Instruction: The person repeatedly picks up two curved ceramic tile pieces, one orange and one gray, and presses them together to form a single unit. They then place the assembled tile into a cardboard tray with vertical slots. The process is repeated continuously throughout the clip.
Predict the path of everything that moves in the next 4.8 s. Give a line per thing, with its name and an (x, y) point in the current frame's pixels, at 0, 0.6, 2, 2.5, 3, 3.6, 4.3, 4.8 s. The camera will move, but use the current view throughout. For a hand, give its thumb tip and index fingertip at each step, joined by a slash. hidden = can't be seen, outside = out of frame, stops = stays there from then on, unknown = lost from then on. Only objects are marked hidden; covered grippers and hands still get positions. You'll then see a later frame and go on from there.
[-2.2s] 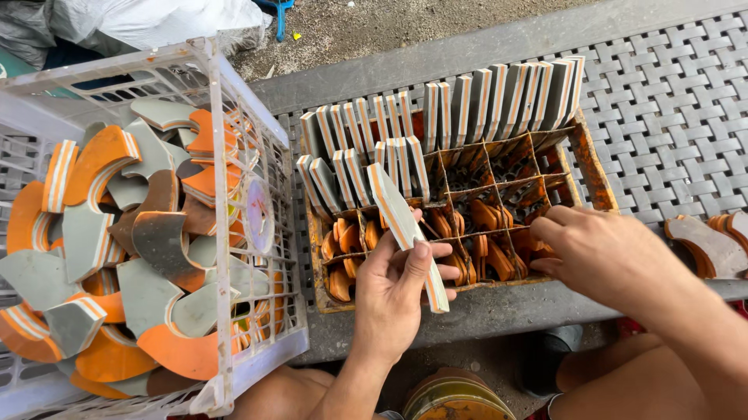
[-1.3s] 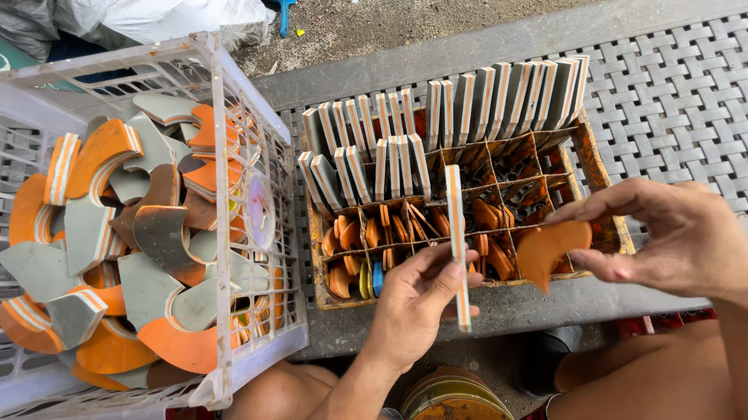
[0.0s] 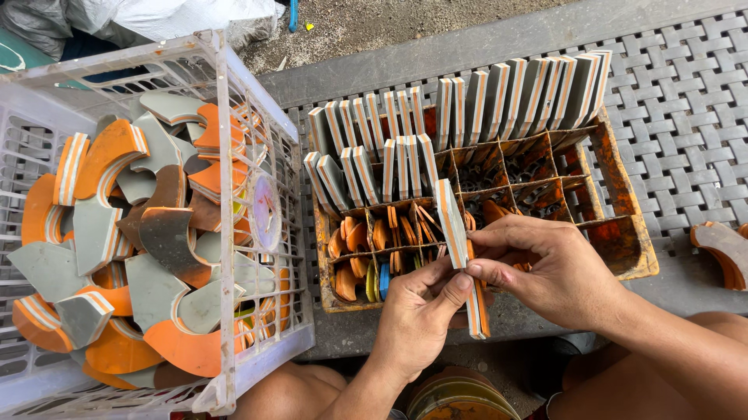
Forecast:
gray striped knife-shaped piece: (459, 251) (459, 247) (434, 232) (452, 218) (470, 240) (469, 239) (468, 245) (462, 236)
curved orange piece: (478, 292) (480, 291) (466, 287) (466, 279) (488, 306) (467, 301) (471, 305) (460, 295)
left hand: (467, 276)/(480, 261) (479, 287)/(488, 267) (455, 285)/(458, 238) (472, 292)/(470, 271) (485, 325)/(491, 310) (497, 343)/(476, 303) (505, 351)/(479, 310) (492, 328)/(466, 309)
right hand: (477, 269)/(466, 240) (475, 268)/(469, 240) (495, 320)/(452, 223) (482, 256)/(478, 256) (503, 271)/(489, 263) (480, 278)/(494, 279) (474, 281)/(497, 284) (476, 274)/(492, 261)

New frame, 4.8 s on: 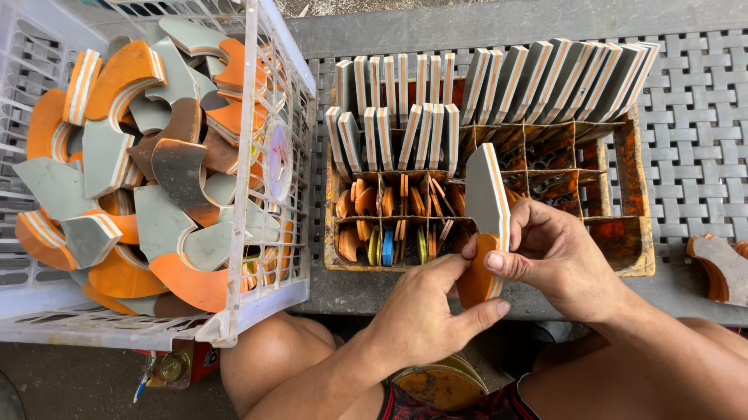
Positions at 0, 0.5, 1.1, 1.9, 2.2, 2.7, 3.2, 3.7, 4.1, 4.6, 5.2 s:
gray striped knife-shaped piece: (489, 216) (490, 199) (497, 202) outside (712, 168) (649, 204) (626, 192) (532, 180) (508, 179) stops
curved orange piece: (477, 275) (477, 251) (496, 245) hidden hidden hidden hidden hidden hidden hidden hidden
curved orange piece: hidden hidden hidden hidden hidden (609, 238) (598, 218) (496, 201) (481, 199) (477, 207) (479, 211)
left hand: (507, 312)/(480, 290) (488, 276)/(460, 231) (485, 268)/(479, 252) (591, 251)/(554, 230) (567, 235)/(549, 236) (593, 222)/(577, 226) (603, 257)/(582, 203) (503, 225)/(494, 199) (487, 228)/(481, 210) (480, 224)/(478, 209) (478, 232)/(476, 207)
right hand: (497, 256)/(515, 246) (505, 254)/(498, 226) (504, 226)/(494, 207) (703, 155)/(702, 123) (677, 187)/(671, 156) (635, 224)/(618, 192) (581, 225)/(561, 195) (501, 206)/(492, 190) (485, 209)/(475, 195) (482, 210)/(473, 194) (486, 214)/(478, 198)

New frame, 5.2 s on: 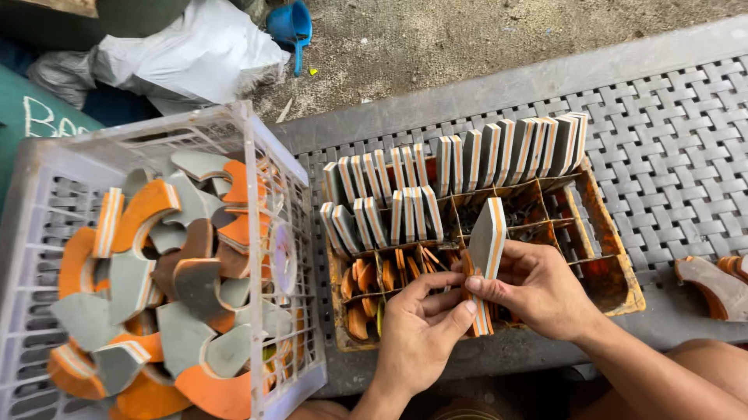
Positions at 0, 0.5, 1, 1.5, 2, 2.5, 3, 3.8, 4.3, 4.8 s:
gray striped knife-shaped piece: (486, 251) (488, 254) (492, 255) (485, 280) (462, 266) (461, 265) (487, 274) (536, 267) (525, 266) (482, 279)
curved orange piece: hidden hidden hidden (495, 326) (481, 318) (485, 321) hidden hidden hidden (507, 330)
curved orange piece: (469, 280) (473, 286) (465, 302) (477, 319) (461, 311) (464, 313) (467, 316) (510, 341) (508, 333) (492, 329)
left hand: (470, 303)/(465, 277) (481, 309)/(478, 282) (473, 319)/(461, 267) (499, 334)/(508, 320) (480, 318)/(490, 314) (483, 320)/(492, 320) (489, 330)/(490, 325) (489, 344)/(514, 337) (505, 344)/(502, 320) (522, 375)/(508, 320)
right hand: (475, 283)/(466, 266) (476, 288)/(468, 272) (494, 291)/(480, 263) (486, 290)/(461, 263) (475, 374)/(446, 283) (478, 376)/(458, 261) (491, 312)/(459, 266) (509, 306)/(481, 287) (493, 297)/(472, 285) (505, 308)/(463, 299)

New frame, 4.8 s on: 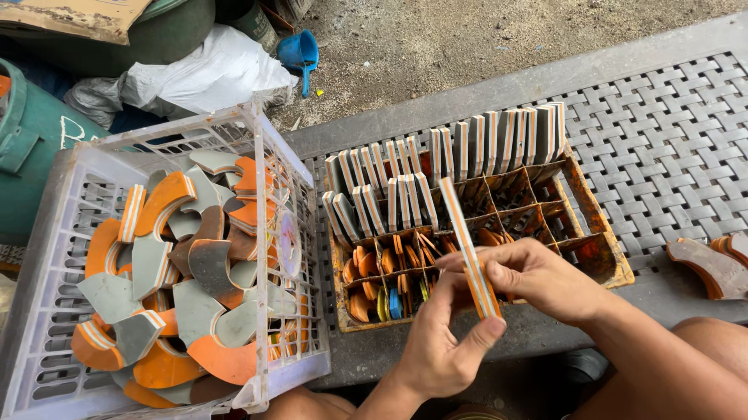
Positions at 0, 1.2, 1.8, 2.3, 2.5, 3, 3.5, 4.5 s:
gray striped knife-shaped piece: (466, 245) (427, 231) (447, 228) (439, 229) (407, 227) (442, 229) (461, 230) (472, 250)
curved orange piece: (491, 292) hidden (468, 264) (459, 267) (430, 264) (460, 268) (464, 279) hidden
curved orange piece: (477, 292) (435, 268) (452, 268) (443, 271) (415, 267) (444, 272) (450, 273) (461, 274)
left hand: (503, 325)/(493, 284) (459, 289)/(455, 265) (475, 301)/(468, 268) (468, 302)/(462, 270) (448, 290)/(440, 259) (469, 305)/(459, 270) (484, 296)/(452, 258) (476, 293)/(485, 279)
right hand: (488, 270)/(451, 270) outside outside outside outside (602, 261)/(577, 255) (472, 277)/(470, 263) (486, 266)/(458, 242)

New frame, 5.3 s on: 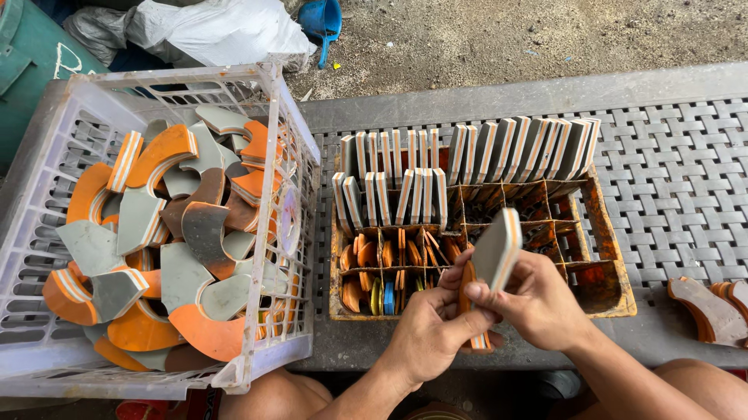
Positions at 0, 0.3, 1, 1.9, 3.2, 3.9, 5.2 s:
gray striped knife-shaped piece: (493, 266) (467, 263) (300, 255) (206, 181) stops
curved orange piece: (469, 294) (414, 294) (243, 293) hidden (156, 244) stops
gray striped knife-shaped piece: (441, 198) (441, 198) (441, 198) (441, 198) (486, 240) (439, 253) (450, 269)
left hand: (487, 313)/(495, 310) (488, 299)/(493, 304) (272, 317)/(237, 279) (204, 213)/(188, 198) (478, 300)/(446, 235) (459, 276)/(455, 236) (464, 286)/(473, 285)
right hand: (469, 287)/(459, 263) (457, 289)/(445, 260) (583, 235)/(580, 200) (585, 248)/(584, 227) (470, 234)/(514, 223) (534, 252)/(533, 241) (477, 318)/(472, 263)

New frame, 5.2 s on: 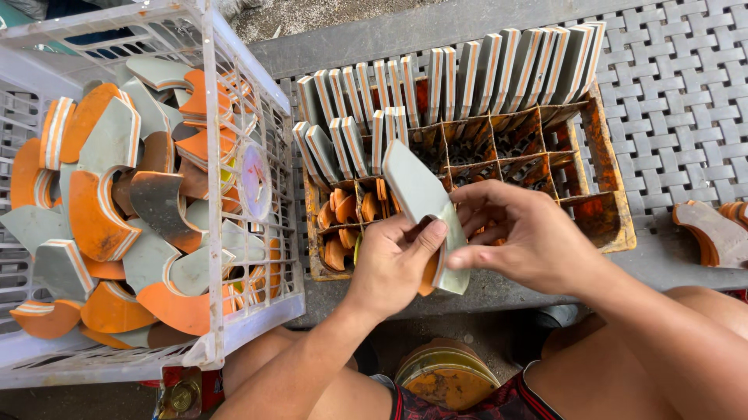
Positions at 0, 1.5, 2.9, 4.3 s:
gray striped knife-shaped piece: (428, 212) (501, 179) (493, 184) (526, 181)
curved orange piece: (429, 266) (450, 222) (453, 210) (467, 212)
left hand: (441, 228)/(452, 226) (456, 246)/(448, 209) (458, 240)/(455, 216) (463, 247)/(465, 213)
right hand: (454, 260)/(449, 203) (463, 213)/(457, 194) (459, 212)/(459, 190) (477, 213)/(466, 176)

